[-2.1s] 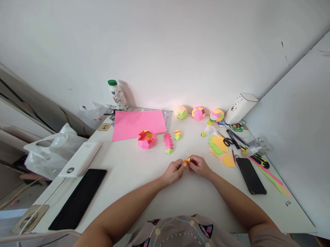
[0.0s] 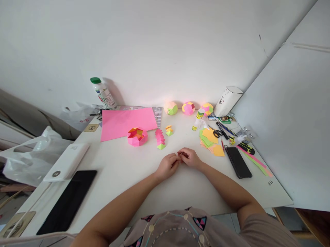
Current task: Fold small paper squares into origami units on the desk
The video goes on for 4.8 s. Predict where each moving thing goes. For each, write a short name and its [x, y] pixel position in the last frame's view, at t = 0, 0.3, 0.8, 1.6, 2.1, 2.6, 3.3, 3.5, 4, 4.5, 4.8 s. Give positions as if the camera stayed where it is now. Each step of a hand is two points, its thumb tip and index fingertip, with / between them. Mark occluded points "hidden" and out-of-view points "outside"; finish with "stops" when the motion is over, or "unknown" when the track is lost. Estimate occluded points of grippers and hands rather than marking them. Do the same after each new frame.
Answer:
clear glue bottle with yellow label: [200, 114] [200, 114] [200, 114] [201, 113] [201, 113] [203, 109] [201, 111] [198, 117] [195, 122] [192, 120] [192, 118]
right hand: [180, 155]/[178, 155] [180, 156]/[178, 156] [185, 147]/[183, 147] [199, 113]/[201, 108] [198, 113]/[201, 108] [201, 108]/[204, 104] [206, 100]/[199, 107] [201, 104]/[196, 113] [198, 106]/[193, 119] [200, 110]/[197, 117] [194, 120]/[199, 115]

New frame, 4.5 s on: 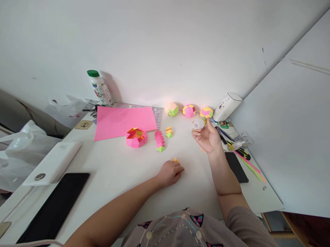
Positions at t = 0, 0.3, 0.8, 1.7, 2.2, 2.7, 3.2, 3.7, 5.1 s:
small orange origami unit: [175, 160] [176, 159] [176, 160] [177, 153] stops
clear glue bottle with yellow label: [199, 125] [200, 123] [215, 122] [212, 123] stops
clear glue bottle with yellow label: [234, 146] [234, 146] [234, 146] [234, 146] [234, 146] [234, 146] [235, 146] [180, 160] [179, 166]
white glue nozzle cap: [240, 143] [240, 143] [240, 143] [240, 143] [240, 143] [240, 143] [239, 143] [188, 152] [192, 160]
left hand: [179, 171]/[183, 172] [179, 171]/[183, 172] [179, 170]/[183, 172] [176, 166]/[182, 165] [177, 166]/[182, 166] [177, 164]/[182, 165] [179, 163]/[182, 164] [181, 168]/[179, 155] [177, 158]/[172, 174]
right hand: [207, 115]/[204, 122] [201, 125]/[206, 121] [214, 125]/[218, 123] [208, 128]/[214, 126] [210, 129]/[213, 126] [227, 138]/[227, 135] [232, 144]/[235, 143] [186, 160]/[182, 153] [183, 156]/[196, 161]

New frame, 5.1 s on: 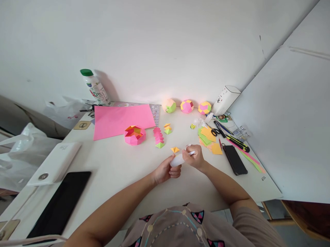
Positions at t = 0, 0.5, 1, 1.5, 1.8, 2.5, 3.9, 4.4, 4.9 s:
clear glue bottle with yellow label: [177, 161] [177, 158] [178, 157] [177, 156] [176, 156] [174, 157] [167, 158] [174, 145] [206, 114]
white glue nozzle cap: [189, 154] [188, 151] [189, 149] [188, 147] [187, 146] [185, 149] [190, 143] stops
left hand: [175, 153]/[171, 169] [179, 161]/[179, 156] [177, 159]/[178, 152] [176, 154]/[177, 154] [173, 150]/[179, 155] [172, 148]/[174, 162] [170, 147]/[179, 157] [170, 147]/[179, 161] [175, 149]/[181, 157]
right hand: [180, 151]/[194, 155] [182, 148]/[194, 153] [183, 147]/[193, 152] [182, 147]/[190, 151] [182, 147]/[187, 151] [184, 153]/[182, 149] [176, 159]/[171, 148] [179, 148]/[178, 140] [203, 111]/[204, 108]

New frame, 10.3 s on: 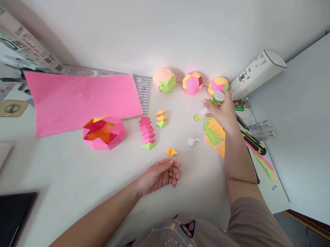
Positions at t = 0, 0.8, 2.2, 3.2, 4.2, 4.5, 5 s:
left hand: [174, 160]/[179, 168] [171, 160]/[165, 175] [33, 219]/[12, 198] outside [102, 224]/[111, 217] [180, 202]/[177, 204] [193, 194]/[188, 189]
right hand: [205, 102]/[213, 93] [188, 150]/[183, 144] [190, 152]/[185, 150] [189, 152]/[184, 149] [190, 152]/[185, 150] [190, 152]/[185, 150] [192, 152]/[188, 150]

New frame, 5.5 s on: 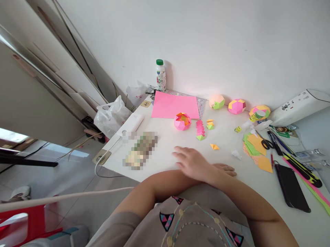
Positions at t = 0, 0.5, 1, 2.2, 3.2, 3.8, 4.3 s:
right hand: [177, 162]/[174, 158] [142, 171]/[144, 170] [149, 166]/[150, 166] [156, 153]/[156, 153] [154, 157]/[156, 156] stops

